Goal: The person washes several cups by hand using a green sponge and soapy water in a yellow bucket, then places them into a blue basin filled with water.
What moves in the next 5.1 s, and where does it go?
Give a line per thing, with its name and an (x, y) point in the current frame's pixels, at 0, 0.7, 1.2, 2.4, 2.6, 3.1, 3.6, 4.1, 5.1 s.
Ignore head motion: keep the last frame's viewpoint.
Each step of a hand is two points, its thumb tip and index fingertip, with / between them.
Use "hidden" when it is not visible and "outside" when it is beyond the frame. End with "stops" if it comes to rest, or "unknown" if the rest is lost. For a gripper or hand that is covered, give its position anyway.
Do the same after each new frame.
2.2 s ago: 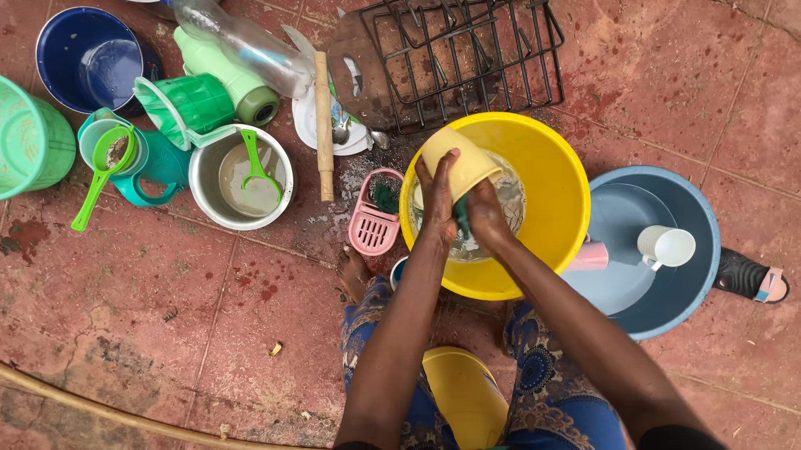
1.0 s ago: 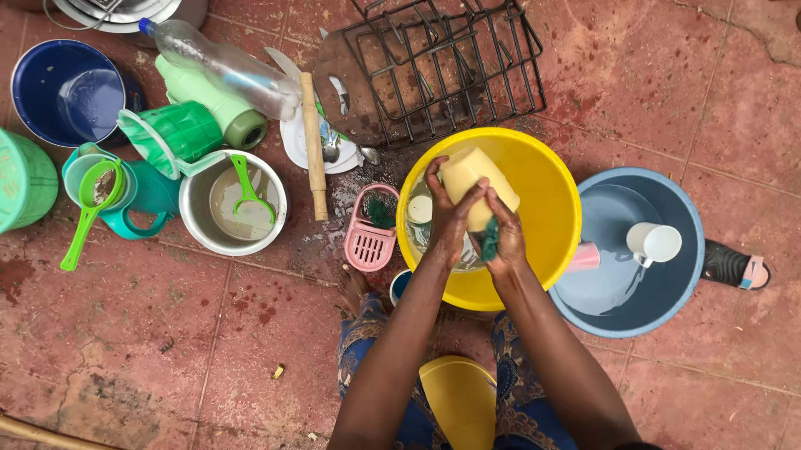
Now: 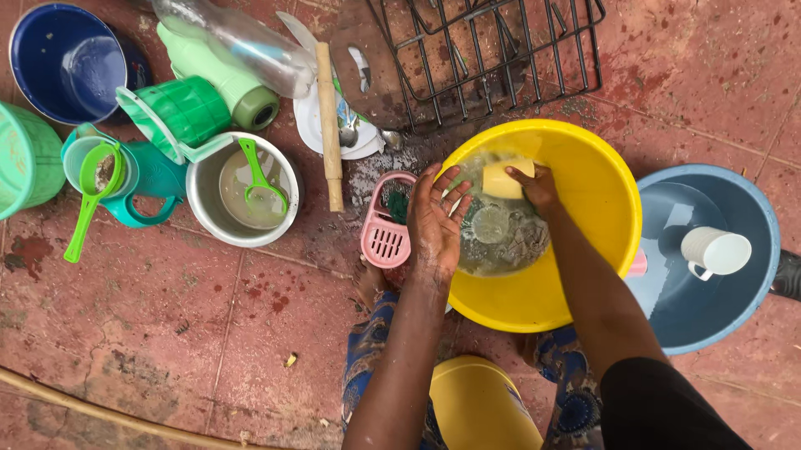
yellow plastic mug: (507, 177) (489, 171) (486, 165) (467, 198) (448, 191) (492, 188) (477, 189) (466, 189) (523, 188)
green sponge with dark scouring cloth: hidden hidden hidden (470, 237) (507, 229) (497, 242) (542, 201) (555, 194) (549, 222)
left hand: (428, 170)/(438, 161) (427, 171)/(440, 161) (440, 167)/(455, 157) (441, 166)/(448, 162) (408, 160)/(439, 154) (448, 156)/(468, 139) (429, 156)/(468, 150) (440, 161)/(479, 154) (531, 211)/(516, 153)
right hand: (508, 173)/(509, 168) (479, 209)/(480, 173) (484, 188)/(483, 178) (470, 191)/(458, 185) (526, 187)/(488, 190) (522, 199)/(491, 196) (568, 160)/(544, 157) (558, 168)/(548, 157) (539, 189)/(545, 151)

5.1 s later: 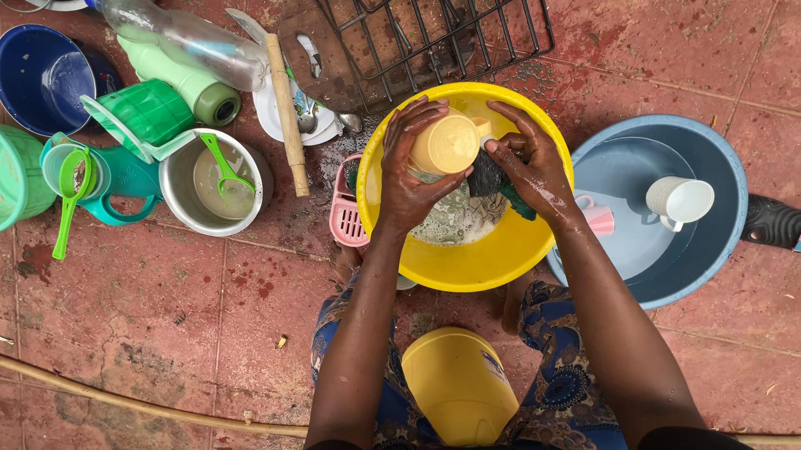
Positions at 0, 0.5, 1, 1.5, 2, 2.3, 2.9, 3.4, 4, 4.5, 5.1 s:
yellow plastic mug: (446, 144) (575, 88) (646, 192) stops
green sponge with dark scouring cloth: (497, 183) (527, 173) (526, 181) (441, 227) (445, 206) (457, 164) (447, 210) (460, 209) (450, 210) (522, 192) (515, 155)
dark green mug with white inside: hidden hidden hidden hidden hidden hidden hidden (444, 181) (470, 154) (414, 149) (416, 148)
left hand: (472, 171)/(445, 114) (419, 130)/(399, 91) (432, 124)/(427, 108) (380, 115)/(393, 103) (362, 120)/(379, 107) (351, 125)/(369, 111) (343, 127)/(360, 110) (359, 127)/(377, 116) (430, 140)/(446, 148) (417, 133)/(371, 119) (378, 121)/(412, 119)
right hand: (484, 150)/(487, 113) (557, 133)/(543, 128) (547, 154)/(528, 148) (440, 215)/(437, 186) (420, 185)/(427, 173) (447, 154)/(455, 166) (436, 201)/(438, 179) (442, 193)/(446, 183) (459, 181)/(460, 175) (554, 161)/(536, 155) (549, 156)/(542, 131)

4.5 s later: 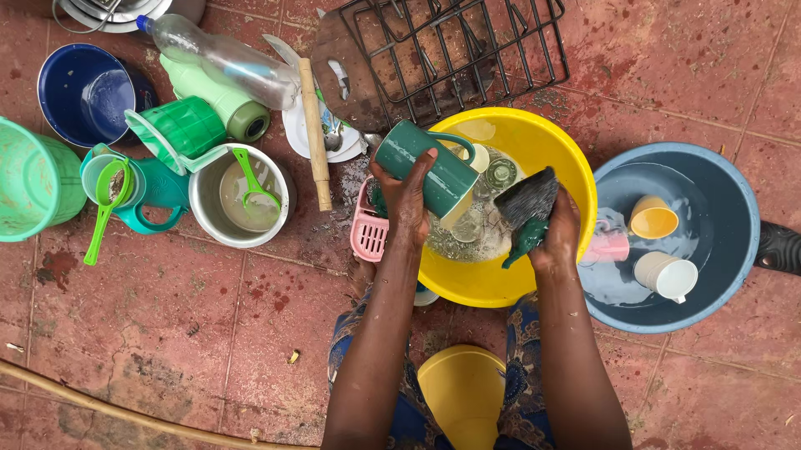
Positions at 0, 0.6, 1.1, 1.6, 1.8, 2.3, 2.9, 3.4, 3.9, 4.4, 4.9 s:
green sponge with dark scouring cloth: (527, 212) (520, 175) (527, 202) (532, 227) (508, 225) hidden hidden hidden hidden hidden hidden
dark green mug with white inside: (425, 170) (427, 169) (438, 168) (432, 161) (427, 163) (447, 173) (440, 168) (422, 160) (429, 160) (465, 171) (427, 182)
left hand: (429, 155)/(386, 144) (393, 145)/(424, 144) (418, 151)/(409, 150) (469, 167)/(395, 119) (453, 161)/(385, 126) (437, 159)/(407, 145) (432, 151)/(407, 136) (397, 145)/(412, 137) (414, 150)/(398, 135) (417, 178)/(419, 115) (386, 160)/(414, 139)
right hand: (557, 183)/(540, 178) (552, 176)/(544, 153) (453, 215)/(438, 201) (547, 207)/(523, 194) (537, 200)/(513, 194) (443, 200)/(439, 183) (447, 161)/(440, 148) (440, 196)/(430, 181) (428, 163)/(423, 146) (476, 178)/(463, 162) (433, 204)/(430, 183)

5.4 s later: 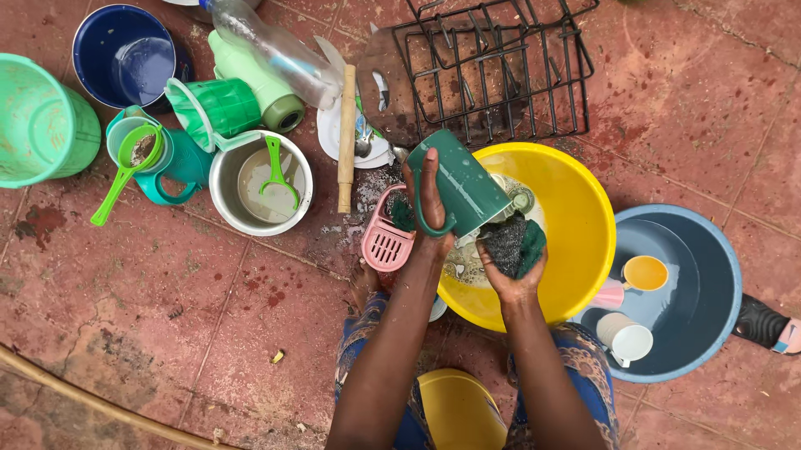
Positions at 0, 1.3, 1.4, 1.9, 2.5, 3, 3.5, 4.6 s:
green sponge with dark scouring cloth: (513, 245) (495, 187) (529, 171) (541, 187) (513, 239) (584, 221) (496, 274) (574, 252)
dark green mug with white inside: (457, 185) (469, 199) (498, 213) (521, 228) (476, 205) (488, 212) (503, 219) (508, 191)
left hand: (428, 157)/(426, 150) (495, 183)/(468, 148) (504, 197)/(475, 152) (525, 207)/(514, 157) (442, 171)/(475, 164) (475, 172)/(492, 179) (480, 187)/(508, 196) (533, 209)/(485, 158)
right hand: (538, 229)/(512, 213) (507, 188)/(507, 162) (533, 165)/(516, 157) (561, 183)/(536, 177) (509, 220)/(499, 207) (578, 209)/(577, 184) (463, 262)/(474, 261) (551, 222)/(548, 227)

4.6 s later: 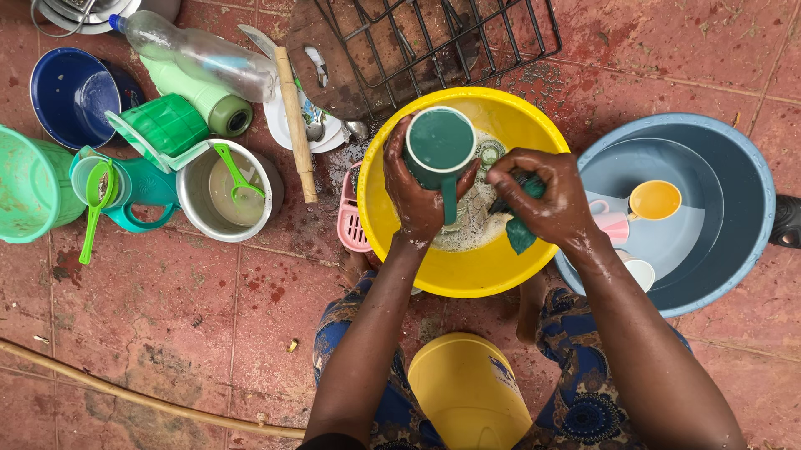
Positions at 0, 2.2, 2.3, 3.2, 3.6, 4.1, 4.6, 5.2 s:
green sponge with dark scouring cloth: (522, 206) hidden (608, 172) (473, 266) (442, 287) (439, 269) (437, 266) (451, 265)
left hand: (477, 163)/(403, 120) (355, 163)/(339, 137) (359, 155)/(344, 132) (343, 127)/(353, 109) (328, 126)/(338, 109) (324, 127)/(336, 110) (317, 132)/(328, 111) (268, 130)/(282, 105)

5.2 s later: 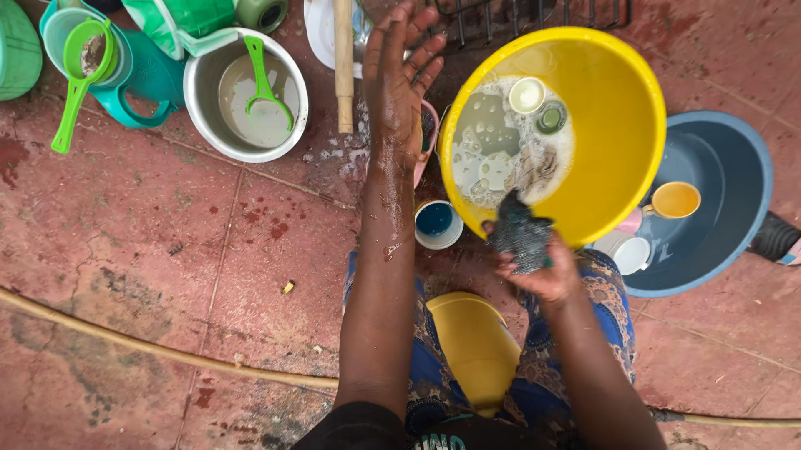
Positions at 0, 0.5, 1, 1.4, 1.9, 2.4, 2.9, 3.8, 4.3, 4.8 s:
green sponge with dark scouring cloth: (521, 233) (652, 128) (658, 105) (634, 98) (629, 101) (637, 106) (616, 104) (664, 89) (672, 79) (516, 130)
dark green mug with white inside: hidden hidden hidden (477, 180) (503, 123) (505, 71) (506, 91) (493, 153) (497, 148) (487, 106)
left hand: (401, 36)/(411, 14) (525, 132)/(510, 123) (476, 164)/(461, 177) (481, 156)/(492, 175) (525, 136)/(500, 115) (529, 98)/(462, 48) (501, 82)/(473, 76) (505, 173)/(479, 121) (492, 130)/(500, 135) (486, 92)/(464, 88)
right hand: (538, 212)/(506, 209) (704, 123)/(638, 109) (695, 96)/(650, 87) (668, 89)/(631, 81) (671, 83)/(621, 69) (701, 86)/(630, 74) (646, 100)/(639, 74) (704, 84)/(693, 67) (712, 77)/(698, 67) (514, 164)/(514, 130)

